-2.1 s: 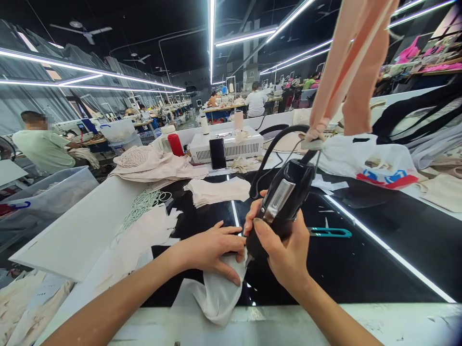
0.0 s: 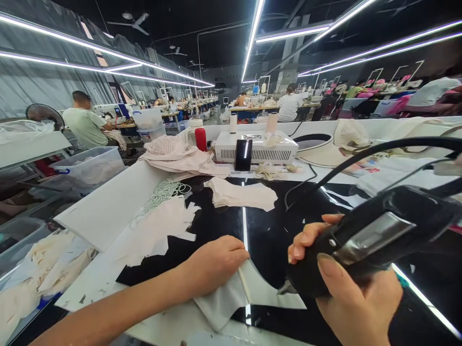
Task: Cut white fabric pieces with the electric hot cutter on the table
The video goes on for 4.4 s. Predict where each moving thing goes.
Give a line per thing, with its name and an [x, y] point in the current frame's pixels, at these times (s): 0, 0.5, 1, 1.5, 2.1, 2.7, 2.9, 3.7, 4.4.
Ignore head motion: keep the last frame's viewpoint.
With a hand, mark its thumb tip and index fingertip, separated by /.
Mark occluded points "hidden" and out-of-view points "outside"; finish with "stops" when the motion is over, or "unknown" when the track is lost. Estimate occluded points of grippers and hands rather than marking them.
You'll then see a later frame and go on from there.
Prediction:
black electric hot cutter: [372, 242] [361, 261] [314, 221] [288, 202] [292, 201] [302, 205] [315, 210] [317, 211] [333, 216]
white fabric piece: [242, 291] [240, 301] [244, 301] [245, 302] [246, 301] [246, 301] [242, 300] [246, 302] [246, 302]
left hand: [241, 258]/[248, 262] [238, 267]/[246, 268] [237, 270]/[249, 269] [239, 270]/[248, 271] [239, 272]/[249, 269] [238, 270]/[248, 268] [240, 266]/[250, 268] [243, 281]/[251, 284] [243, 284]/[255, 284]
right hand: [312, 245]/[323, 224] [322, 253]/[333, 228] [292, 220]/[305, 199] [260, 206]/[277, 192] [259, 206]/[275, 192] [267, 211]/[284, 197] [279, 213]/[297, 198] [275, 218]/[290, 203] [281, 225]/[298, 209]

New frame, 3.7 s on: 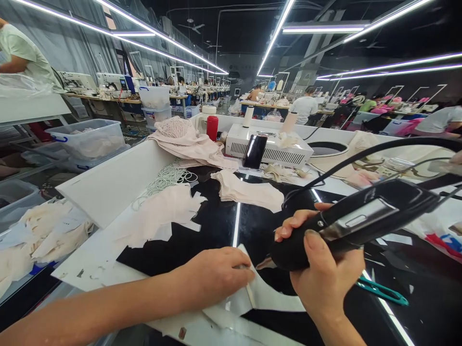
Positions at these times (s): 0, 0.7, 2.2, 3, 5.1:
black electric hot cutter: [352, 223] [371, 231] [412, 254] [368, 233] hidden
white fabric piece: [244, 296] [244, 296] [237, 274] [234, 272] [227, 262]
left hand: [242, 276]/[250, 280] [242, 279]/[255, 280] [255, 292]/[268, 296] [264, 299]/[268, 296] [240, 238]/[230, 242]
right hand: [301, 223]/[315, 209] [306, 231]/[324, 217] [336, 248]/[350, 231] [308, 232]/[324, 220] unknown

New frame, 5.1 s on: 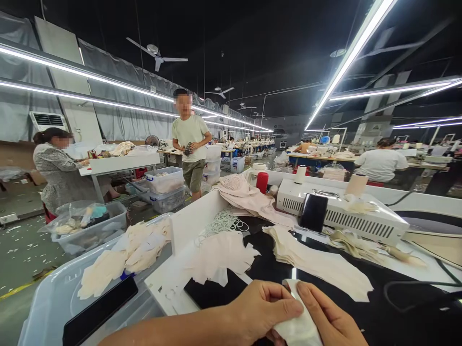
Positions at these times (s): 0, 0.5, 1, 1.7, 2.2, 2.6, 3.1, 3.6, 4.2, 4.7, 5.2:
white fabric piece: [297, 322] [301, 281] [310, 254] [316, 257] stops
white fabric piece: hidden hidden hidden [218, 257] [222, 256] [232, 274] [244, 296] [257, 309] [281, 343] outside [278, 341]
left hand: [309, 305]/[293, 314] [285, 239]/[270, 249] [287, 235]/[281, 236] [220, 242]/[220, 243] [226, 246]/[224, 247] [253, 265]/[242, 262] [272, 276]/[260, 277] [271, 277]/[262, 285] outside outside outside

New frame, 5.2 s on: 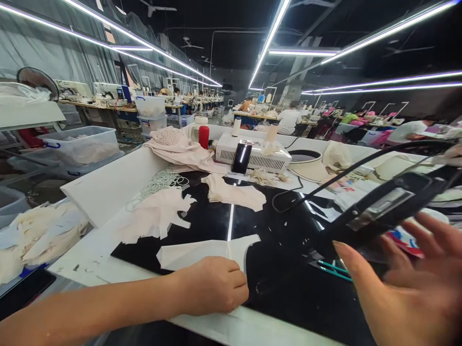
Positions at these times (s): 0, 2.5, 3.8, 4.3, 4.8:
black electric hot cutter: [375, 211] hidden hidden hidden [361, 256]
black smartphone: [25, 290] [27, 304] [29, 302] [9, 305] [20, 307]
left hand: [237, 282]/[231, 293] [29, 313]/[15, 306] [34, 315]/[14, 303] [8, 303]/[21, 301] [214, 292]/[216, 292]

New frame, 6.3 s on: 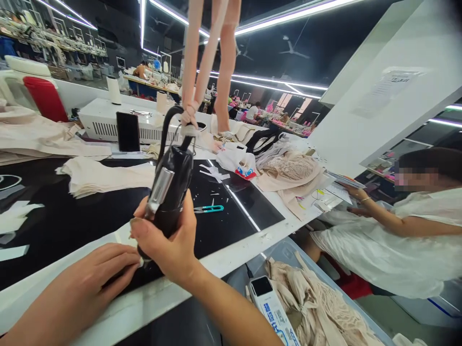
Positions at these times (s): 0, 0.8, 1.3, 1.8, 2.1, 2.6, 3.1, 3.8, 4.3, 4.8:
black electric hot cutter: [167, 190] [188, 192] [189, 197] [186, 201] [186, 202] [185, 202] [183, 200] stops
white fabric piece: hidden [115, 260] [119, 259] [122, 258] stops
right hand: [121, 217]/[155, 204] [155, 211]/[174, 187] [150, 220]/[173, 192] [149, 221]/[174, 193] [150, 221]/[175, 193] [150, 220]/[174, 192] [148, 220]/[174, 191] stops

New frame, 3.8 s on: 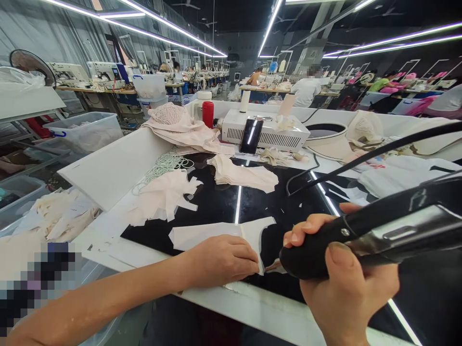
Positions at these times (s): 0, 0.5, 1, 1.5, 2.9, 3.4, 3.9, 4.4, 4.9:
black electric hot cutter: [383, 232] [385, 231] [380, 229] [414, 241] [391, 192] [399, 193] [394, 202] [395, 204] [374, 190]
white fabric piece: [224, 235] [224, 235] [224, 234] [226, 246] [223, 257] [223, 257] [222, 256] [225, 254] [226, 253]
left hand: [257, 271]/[259, 276] [258, 270]/[258, 275] [260, 271]/[259, 274] [248, 286]/[251, 278] [267, 263]/[269, 247] [267, 261]/[271, 247] [264, 257]/[268, 248] [259, 254]/[261, 251] [260, 256]/[264, 252]
right hand: [322, 230]/[345, 208] [319, 230]/[342, 209] [315, 230]/[337, 208] [338, 238]/[356, 212] [336, 192]/[354, 182] [338, 196]/[355, 184] [337, 203]/[356, 191] [340, 204]/[359, 192] [319, 195]/[340, 179]

